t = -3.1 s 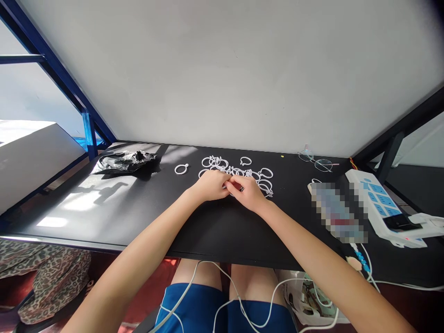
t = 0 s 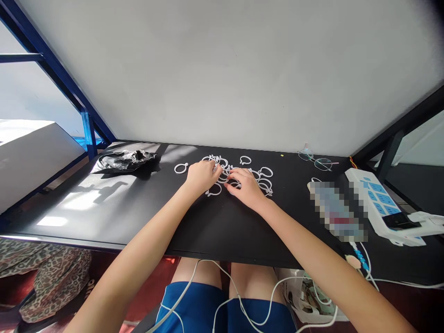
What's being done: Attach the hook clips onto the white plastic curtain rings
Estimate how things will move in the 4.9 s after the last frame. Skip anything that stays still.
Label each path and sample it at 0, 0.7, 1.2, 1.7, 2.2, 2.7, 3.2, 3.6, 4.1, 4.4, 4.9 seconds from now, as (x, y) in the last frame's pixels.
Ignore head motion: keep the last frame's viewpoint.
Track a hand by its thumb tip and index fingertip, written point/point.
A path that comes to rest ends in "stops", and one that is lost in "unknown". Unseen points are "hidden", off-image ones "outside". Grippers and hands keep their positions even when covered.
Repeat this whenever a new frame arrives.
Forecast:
left hand: (218, 166)/(213, 175) (222, 170)/(213, 174) (210, 162)/(202, 165) (205, 166)/(199, 165) (212, 165)/(204, 168) (208, 166)/(200, 168) (207, 167)/(200, 167) (208, 166)/(202, 167) (205, 169)/(204, 170) stops

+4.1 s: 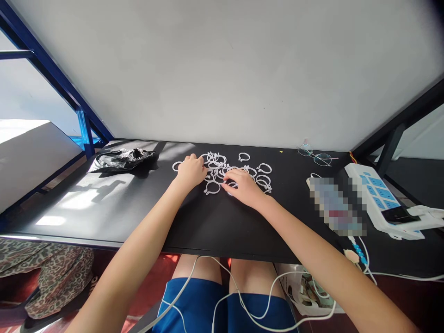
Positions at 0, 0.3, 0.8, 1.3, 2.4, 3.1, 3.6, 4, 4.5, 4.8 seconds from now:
left hand: (203, 166)/(202, 167) (203, 166)/(202, 168) (203, 166)/(202, 168) (203, 166)/(202, 168) (205, 162)/(204, 165) (212, 156)/(212, 158) (213, 157)/(212, 157) (212, 159)/(213, 157) (212, 160)/(211, 161) (212, 160)/(210, 165)

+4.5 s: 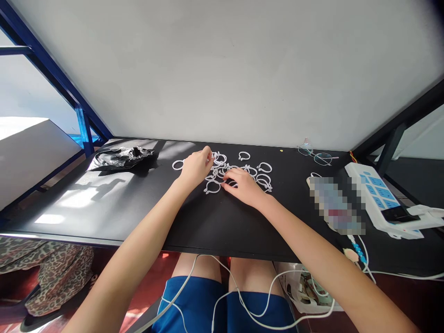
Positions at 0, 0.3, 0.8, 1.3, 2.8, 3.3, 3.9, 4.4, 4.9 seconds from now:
left hand: (212, 158)/(211, 160) (212, 159)/(210, 163) (213, 158)/(215, 160) (207, 157)/(211, 157) (201, 161)/(208, 159) (200, 159)/(207, 156) (199, 164)/(203, 166) (195, 167)/(203, 165) (201, 165)/(207, 164)

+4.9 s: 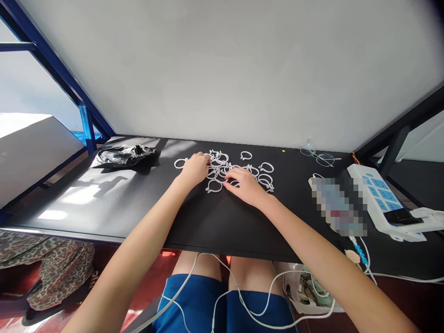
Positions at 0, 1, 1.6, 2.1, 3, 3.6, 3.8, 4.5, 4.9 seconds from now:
white plastic curtain ring: hidden (198, 178) (191, 172) (186, 167) hidden hidden hidden (181, 163) (181, 163)
left hand: (203, 164)/(209, 163) (199, 173)/(206, 167) (183, 166)/(188, 159) (180, 159)/(181, 153) (210, 158)/(210, 159) (191, 167)/(192, 164) (191, 164)/(195, 157) (214, 172)/(214, 172) (217, 162)/(216, 164)

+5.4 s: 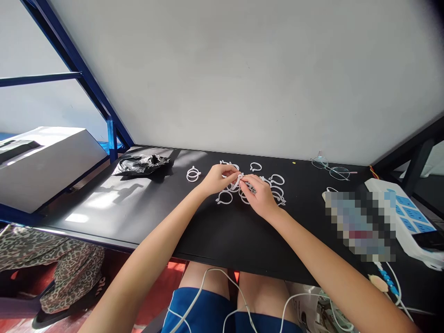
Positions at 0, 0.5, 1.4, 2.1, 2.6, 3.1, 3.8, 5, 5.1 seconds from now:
left hand: (241, 175)/(241, 179) (245, 177)/(246, 178) (243, 178)/(243, 183) (243, 179)/(247, 177) (242, 179)/(247, 175) (242, 185)/(243, 172) (244, 186)/(244, 177) (243, 192)/(236, 185) (243, 192)/(236, 185)

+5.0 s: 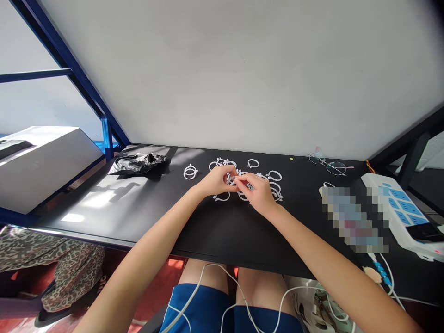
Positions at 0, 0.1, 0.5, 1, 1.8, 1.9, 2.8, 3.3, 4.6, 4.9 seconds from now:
white plastic curtain ring: (230, 178) (230, 178) (230, 178) (230, 178) (230, 178) (230, 178) (196, 163) (196, 166) (190, 167) (190, 167)
left hand: (240, 189)/(233, 181) (240, 189)/(233, 182) (240, 188)/(233, 182) (239, 189)/(232, 183) (239, 190)/(231, 183) (239, 189)/(231, 183) (200, 164)/(196, 163) (202, 168)/(195, 164) (226, 182)/(218, 178) (230, 187)/(224, 184)
right hand: (237, 181)/(235, 183) (237, 181)/(235, 183) (238, 181)/(235, 183) (237, 181)/(235, 183) (237, 181)/(235, 185) (238, 180)/(235, 184) (237, 181)/(234, 186) (236, 183)/(233, 188) (234, 187)/(232, 192) (234, 187)/(232, 192)

